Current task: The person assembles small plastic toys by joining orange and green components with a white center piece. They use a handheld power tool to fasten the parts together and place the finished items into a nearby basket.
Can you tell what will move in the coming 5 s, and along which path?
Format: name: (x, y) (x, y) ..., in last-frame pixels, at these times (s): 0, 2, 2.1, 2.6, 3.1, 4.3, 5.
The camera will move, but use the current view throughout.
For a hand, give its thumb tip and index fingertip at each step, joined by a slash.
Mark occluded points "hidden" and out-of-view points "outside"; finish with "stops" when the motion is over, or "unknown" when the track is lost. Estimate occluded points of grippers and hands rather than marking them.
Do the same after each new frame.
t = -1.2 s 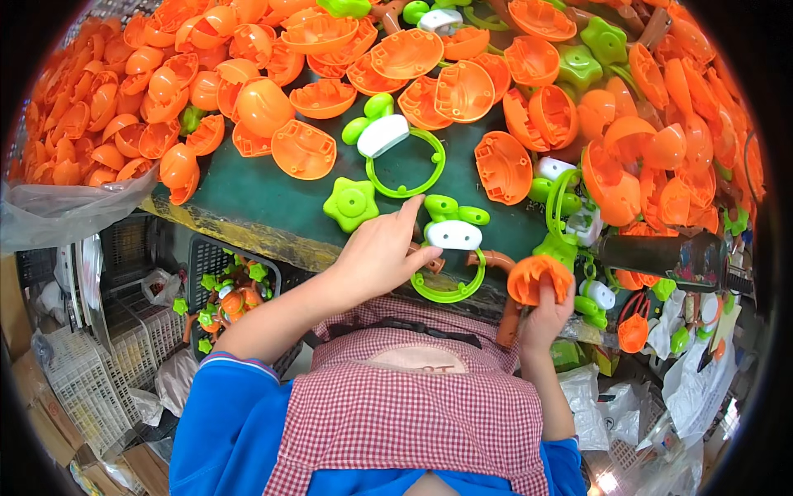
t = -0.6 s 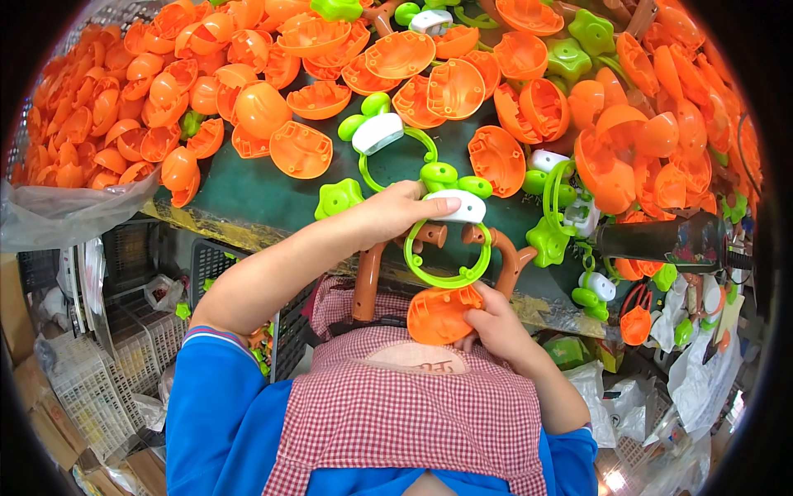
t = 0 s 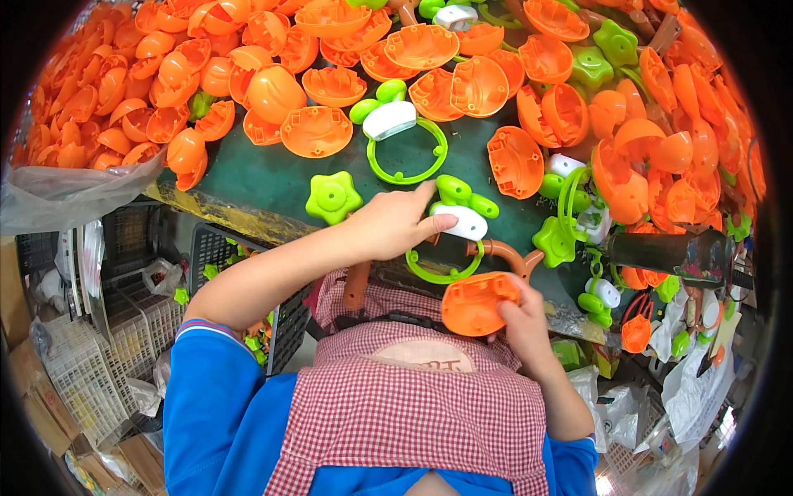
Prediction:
green ring with white eye piece: (454, 233) (460, 240) (461, 241) (460, 243) (463, 240) (471, 243) (468, 231)
orange half shell: (480, 304) (453, 266) (454, 267) (455, 268) (439, 275) hidden hidden
orange face shell: (515, 161) (515, 161) (515, 161) (519, 200) (468, 266) (461, 274) (462, 263)
brown branch with green star: (356, 263) (373, 254) (373, 256) (372, 264) (373, 268) (374, 279) (374, 271)
brown branch with green star: (519, 263) (516, 265) (516, 266) (522, 275) (539, 266) (539, 274) (522, 278)
black electric screwdriver: (672, 254) (672, 254) (672, 254) (672, 254) (672, 254) (672, 254) (643, 195)
left hand: (453, 218)/(429, 202) (471, 230)/(465, 225) (469, 232)/(465, 224) (467, 232)/(457, 232) (473, 231)/(459, 231) (452, 294)/(455, 219) (458, 272)/(441, 216)
right hand: (498, 302)/(485, 279) (508, 267)/(509, 245) (509, 266)/(509, 244) (534, 224)/(530, 176) (468, 295)/(480, 250) (466, 309)/(485, 265) (609, 201)/(616, 137)

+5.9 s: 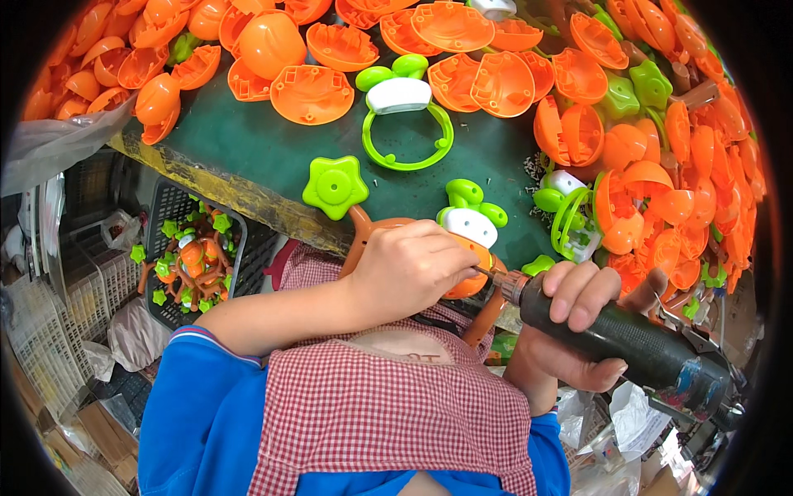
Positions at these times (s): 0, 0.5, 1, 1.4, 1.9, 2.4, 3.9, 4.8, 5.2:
green ring with white eye piece: (467, 232) (468, 230) (469, 229) (467, 225) (470, 227) (499, 223) (489, 222) (492, 229) (486, 194)
brown branch with green star: (363, 231) (365, 232) (358, 217) (361, 220) (359, 215) (362, 224) (377, 226) (360, 263) (380, 220)
brown branch with green star: (498, 295) (499, 296) (499, 293) (499, 297) (506, 284) (509, 283) (520, 282) (518, 285) (513, 287)
black electric screwdriver: (626, 341) (628, 349) (635, 302) (608, 241) (639, 212) (659, 296) (628, 218) (663, 294) (594, 402)
left hand: (464, 273)/(468, 257) (465, 273)/(469, 259) (452, 288)/(446, 204) (459, 292)/(448, 204) (453, 288)/(460, 204) (488, 236)/(495, 222) (474, 291)/(495, 245) (514, 210)/(510, 197) (507, 251)/(511, 244)
right hand: (622, 400)/(671, 258) (604, 400)/(655, 242) (595, 331)/(625, 191) (529, 263)/(542, 182) (589, 206)/(608, 127) (653, 345)/(680, 211) (579, 190)/(617, 155) (657, 317)/(681, 224) (555, 429)/(624, 303)

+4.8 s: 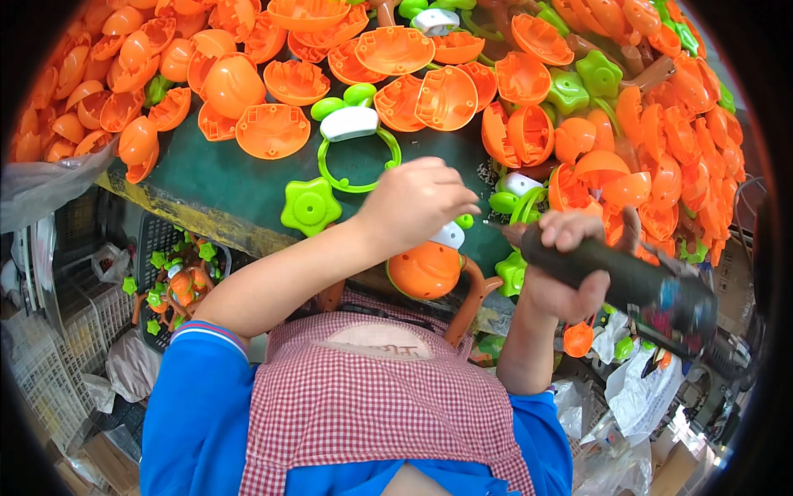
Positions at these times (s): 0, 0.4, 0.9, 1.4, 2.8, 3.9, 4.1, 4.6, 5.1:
green ring with white eye piece: (447, 237) (442, 203) (439, 201) (439, 198) (441, 228) (129, 283) hidden hidden hidden
orange face shell: (425, 269) (434, 276) (439, 277) (428, 282) (439, 264) (144, 314) (163, 311) hidden hidden
brown branch with green star: (328, 279) (344, 239) (345, 239) (347, 234) (338, 226) (95, 318) hidden hidden hidden
brown branch with green star: (478, 286) (475, 288) (471, 281) (451, 332) (459, 322) (189, 301) hidden hidden hidden
black electric screwdriver: (617, 279) (517, 402) (490, 388) (455, 379) (454, 314) (630, 298) (613, 277) (632, 294) (624, 293)
left hand: (467, 216)/(462, 204) (467, 255)/(470, 248) (470, 254)/(469, 249) (471, 253)/(470, 248) (427, 300)/(406, 235) (125, 294)/(118, 285) (141, 274)/(125, 266) outside outside
right hand: (612, 302)/(635, 207) (510, 417)/(568, 293) (488, 397)/(538, 266) (462, 377)/(463, 273) (456, 322)/(483, 185) (645, 311)/(630, 237) (603, 269)/(579, 251) (578, 270)/(588, 261) (565, 272)/(587, 261)

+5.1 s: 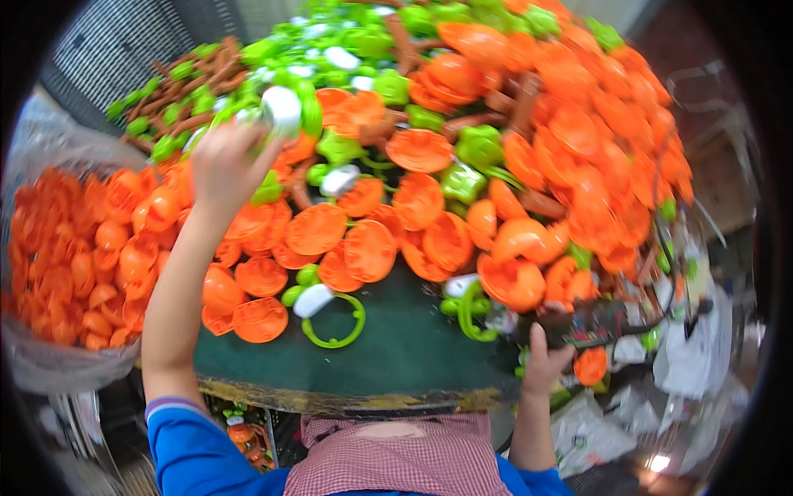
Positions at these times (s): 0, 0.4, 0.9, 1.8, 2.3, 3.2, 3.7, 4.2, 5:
green ring with white eye piece: (283, 114) (376, 366) (390, 372) (392, 374) (383, 383) (382, 367) (391, 360) (403, 368) (398, 360)
brown branch with green star: hidden hidden (647, 231) (479, 383) (468, 383) (440, 377) (443, 366) (448, 360) (448, 360)
brown branch with green star: hidden hidden hidden hidden hidden hidden hidden (145, 143) (167, 75)
left hand: (281, 149)/(267, 145) (388, 402)/(385, 387) (379, 410)/(384, 402) (389, 418)/(391, 409) (376, 427)/(376, 418) (381, 408)/(381, 403) (214, 167)/(202, 149) (176, 152)/(168, 139) (177, 93)/(171, 73)
right hand: (533, 329)/(551, 307) (571, 333)/(595, 311) (645, 247)/(647, 251) (470, 411)/(485, 383) (466, 416)/(481, 382) (447, 405)/(458, 373) (410, 396)/(405, 389) (414, 412)/(407, 395) (416, 398)/(409, 391)

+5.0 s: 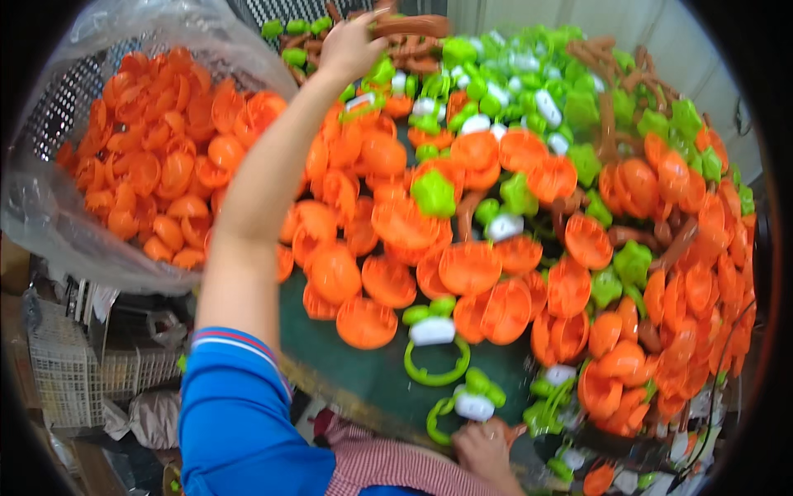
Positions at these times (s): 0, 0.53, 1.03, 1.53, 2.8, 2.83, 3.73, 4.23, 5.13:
green ring with white eye piece: (465, 409) (466, 407) (458, 419) (464, 416) (455, 432) (455, 432) (460, 416) (466, 411) (467, 420)
brown branch with green star: (390, 25) (380, 397) (394, 406) (387, 415) (387, 415) (387, 415) (388, 391) (393, 417) (390, 422)
orange half shell: (333, 272) (333, 272) (333, 272) (333, 272) (476, 392) (482, 394) (521, 454) (442, 465) (459, 442)
left hand: (387, 48)/(386, 25) (389, 403)/(409, 382) (414, 407)/(428, 398) (366, 345)/(376, 334) (468, 371)/(479, 338) (476, 382)/(485, 341) (443, 417)/(439, 389) (475, 398)/(455, 404) (474, 415)/(467, 401)
right hand: (458, 447)/(456, 439) (454, 446)/(460, 440) (456, 456)/(450, 450) (450, 453)/(447, 442) (482, 420)/(497, 370) (491, 418)/(493, 372) (532, 445)/(537, 432) (457, 460)/(450, 440) (476, 437)/(459, 417)

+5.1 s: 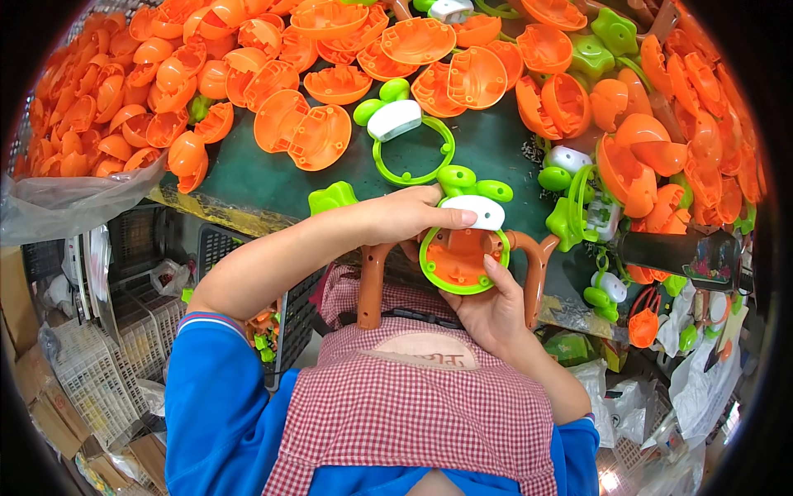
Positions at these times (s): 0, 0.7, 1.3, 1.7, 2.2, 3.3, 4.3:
green ring with white eye piece: (468, 231) (461, 230) (462, 233) (464, 229) (464, 235) (470, 227) (485, 224)
brown branch with green star: (539, 253) (551, 248) (518, 286) (526, 258) (526, 262) (542, 253) (540, 266)
orange face shell: (477, 77) (477, 77) (477, 77) (475, 115) (497, 173) (460, 259) (476, 254)
left hand: (474, 218)/(464, 214) (472, 218)/(457, 211) (466, 227)/(462, 215) (471, 215)/(457, 216) (474, 223)/(455, 220) (476, 215)/(453, 222) (462, 267)/(471, 185)
right hand: (486, 254)/(460, 237) (487, 278)/(504, 226) (501, 228)/(505, 201) (468, 113)/(463, 70) (523, 140)/(508, 127) (464, 295)/(466, 240) (667, 266)/(683, 212)

